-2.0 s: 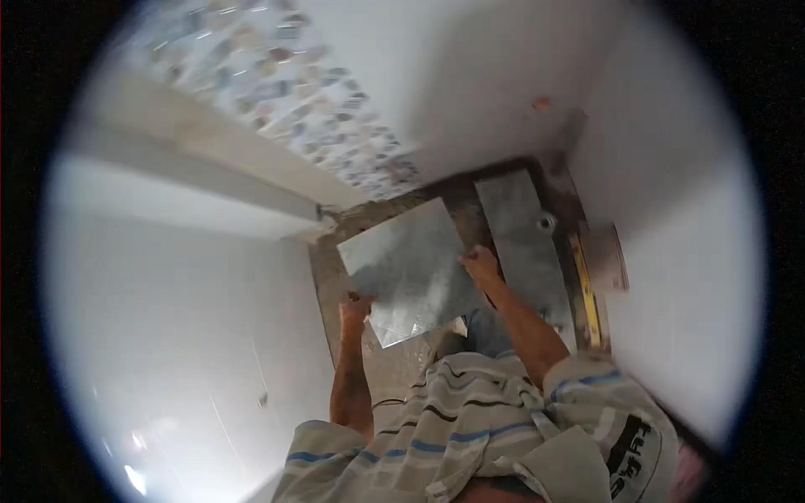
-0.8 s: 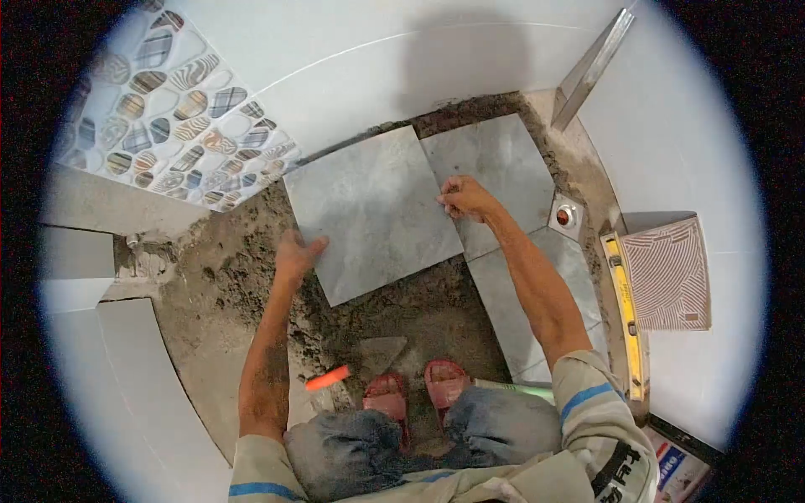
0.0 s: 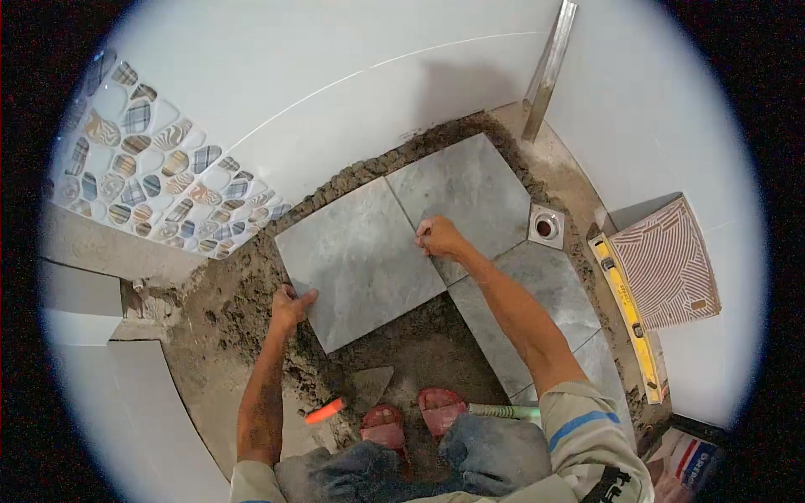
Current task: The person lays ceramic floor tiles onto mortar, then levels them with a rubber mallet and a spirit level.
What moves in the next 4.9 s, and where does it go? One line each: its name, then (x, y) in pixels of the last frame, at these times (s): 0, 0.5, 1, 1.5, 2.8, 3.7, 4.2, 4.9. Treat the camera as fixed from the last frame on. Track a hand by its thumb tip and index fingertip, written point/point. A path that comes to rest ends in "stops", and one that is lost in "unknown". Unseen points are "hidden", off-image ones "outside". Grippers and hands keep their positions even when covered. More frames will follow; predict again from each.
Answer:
green rubber mallet: (522, 412) (522, 412) (522, 412) (522, 412) (528, 416) (304, 292) (313, 299) (322, 306)
left hand: (314, 292)/(296, 294) (317, 293)/(302, 294) (330, 301)/(300, 265) (362, 312)/(336, 266) (445, 397)/(460, 383) (318, 312)/(320, 315) (321, 320)/(311, 327) (334, 329)/(320, 333)
right hand: (417, 239)/(420, 237) (414, 236)/(422, 240) (425, 256)/(412, 219) (421, 261)/(408, 228) (571, 397)/(595, 394) (365, 269)/(367, 233) (365, 266)/(367, 230) (412, 282)/(388, 232)

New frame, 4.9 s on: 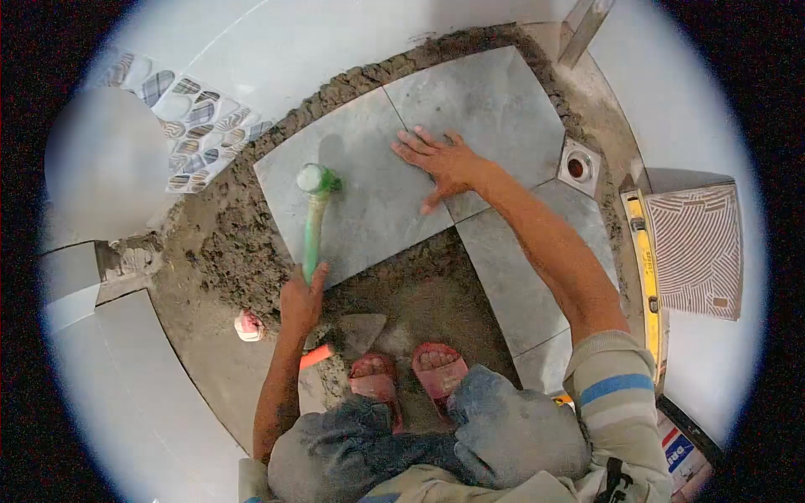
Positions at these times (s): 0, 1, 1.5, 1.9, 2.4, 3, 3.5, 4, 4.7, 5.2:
green rubber mallet: (312, 236) (305, 246) (258, 222) (272, 235) (295, 225) (293, 226) (316, 229) (315, 245) (311, 244) (321, 228)
left hand: (324, 267)/(309, 270) (302, 275)/(283, 270) (267, 250)/(263, 259) (277, 254)/(270, 264) (290, 257)/(276, 265) (288, 253)/(276, 262) (312, 251)/(297, 253) (306, 263)/(297, 264) (306, 267)/(298, 255) (312, 263)/(301, 265)
right hand: (424, 210)/(397, 147) (379, 231)/(361, 160) (329, 222)/(348, 153) unknown

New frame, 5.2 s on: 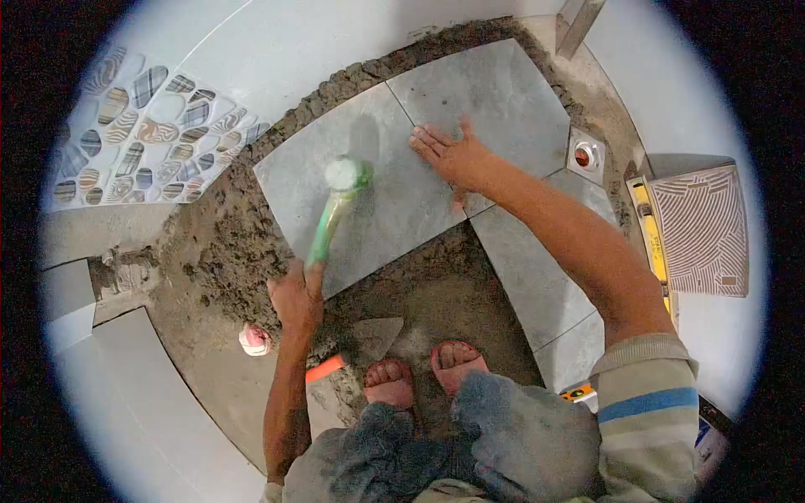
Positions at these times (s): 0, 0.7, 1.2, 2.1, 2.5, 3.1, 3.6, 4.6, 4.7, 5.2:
green rubber mallet: (326, 231) (274, 251) (296, 208) (314, 251) (316, 274) (320, 257) (306, 324) (300, 293) (297, 273) (306, 202)
left hand: (321, 268)/(308, 271) (274, 285)/(266, 300) (297, 242)/(282, 253) (308, 285)/(287, 288) (315, 300)/(297, 293) (324, 298)/(307, 302) (315, 332)/(302, 330) (307, 328)/(300, 336) (300, 313)/(288, 318) (307, 235)/(290, 237)
right hand: (465, 204)/(415, 138) (434, 207)/(409, 138) (374, 162)/(389, 111) (440, 204)/(421, 150) (463, 207)/(426, 160) (402, 214)/(360, 167) (386, 213)/(339, 175) (415, 203)/(430, 155) (410, 205)/(424, 154) (397, 213)/(413, 147)

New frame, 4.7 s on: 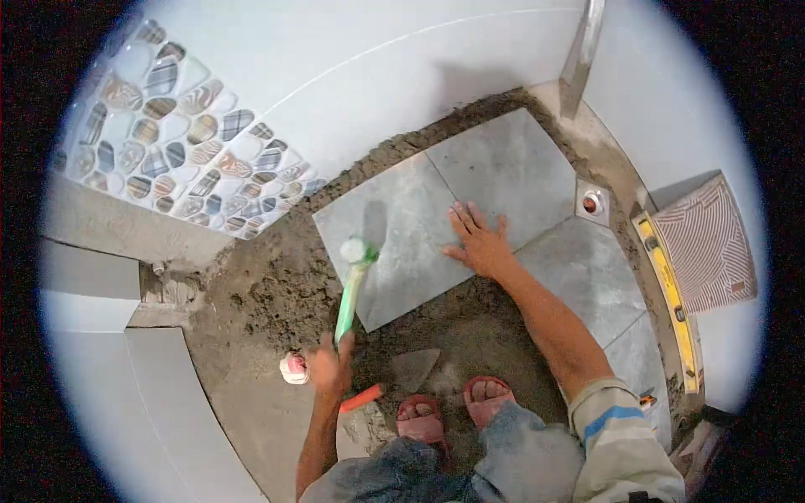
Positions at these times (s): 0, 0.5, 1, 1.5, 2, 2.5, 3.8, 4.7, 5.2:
green rubber mallet: (348, 299) (360, 243) (544, 281) (605, 338) (616, 349) (681, 344) (681, 344) (658, 387) (614, 390)
long yellow spirit level: (674, 299) (674, 299) (674, 299) (676, 298) (683, 304) (616, 177) (497, 222) (602, 309) (621, 324)
left hand: (346, 336)/(333, 342) (358, 272)/(341, 275) (516, 319)/(503, 301) (575, 340)/(588, 327) (596, 358)/(607, 341) (617, 250)/(615, 225) (493, 221)/(501, 180) (579, 290)/(587, 289) (612, 334)/(616, 310)
right hand: (444, 250)/(454, 209) (433, 258)/(446, 204) (522, 272)/(515, 250) (684, 334)/(700, 322) (698, 345)/(707, 326) (704, 257)/(695, 247) (516, 438)/(530, 430) (602, 396)/(601, 376) (594, 407)/(586, 385)

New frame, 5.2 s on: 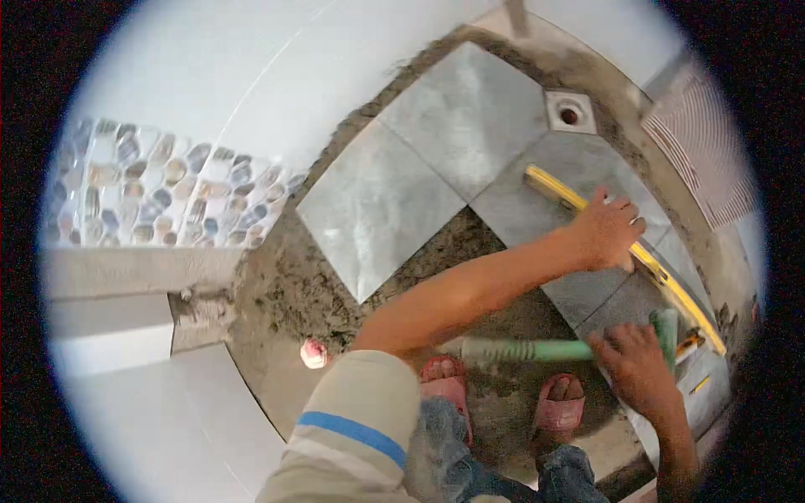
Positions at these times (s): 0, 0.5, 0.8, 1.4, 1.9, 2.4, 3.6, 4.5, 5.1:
green rubber mallet: (574, 350) (280, 325) (292, 304) (284, 285) (288, 296) (285, 273) (300, 231) (297, 220) (300, 219)
long yellow spirit level: (635, 249) (551, 226) stops
left hand: (625, 264)/(626, 233) (352, 353)/(337, 353) (354, 350)/(345, 354) (345, 344)/(339, 343) (344, 331)/(339, 337) (329, 306)/(326, 313) (327, 269)/(327, 282) (322, 261)/(325, 277) (322, 258)/(326, 271)
right hand: (609, 365)/(594, 336) (336, 228)/(305, 210) (383, 237)/(345, 215) (385, 238)/(346, 197) unknown

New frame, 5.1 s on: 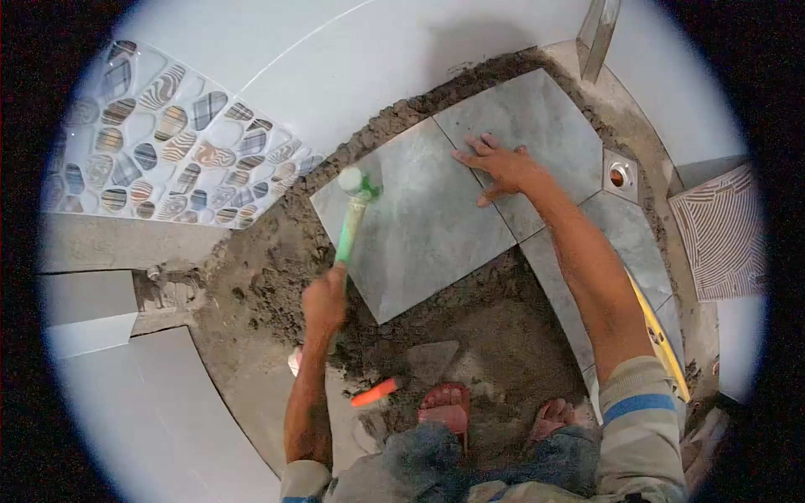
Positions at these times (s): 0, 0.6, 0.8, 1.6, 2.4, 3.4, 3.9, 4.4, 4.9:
green rubber mallet: (348, 233) (367, 261) (370, 261) (349, 274) (369, 283) (394, 289) (349, 236) (378, 229) (380, 278)
left hand: (344, 271)/(341, 283) (366, 293)/(359, 300) (369, 295)/(362, 305) (362, 305)/(361, 319) (364, 320)/(357, 325) (380, 313)/(370, 321) (351, 267)/(343, 275) (377, 263)/(367, 276) (390, 314)/(378, 321)
right hand: (491, 207)/(457, 154) (488, 205)/(457, 151) (477, 207)/(453, 159) (422, 238)/(426, 195) (505, 241)/(494, 206) (493, 207)/(446, 147) (501, 207)/(447, 147) (502, 206)/(449, 153) (511, 220)/(463, 174)

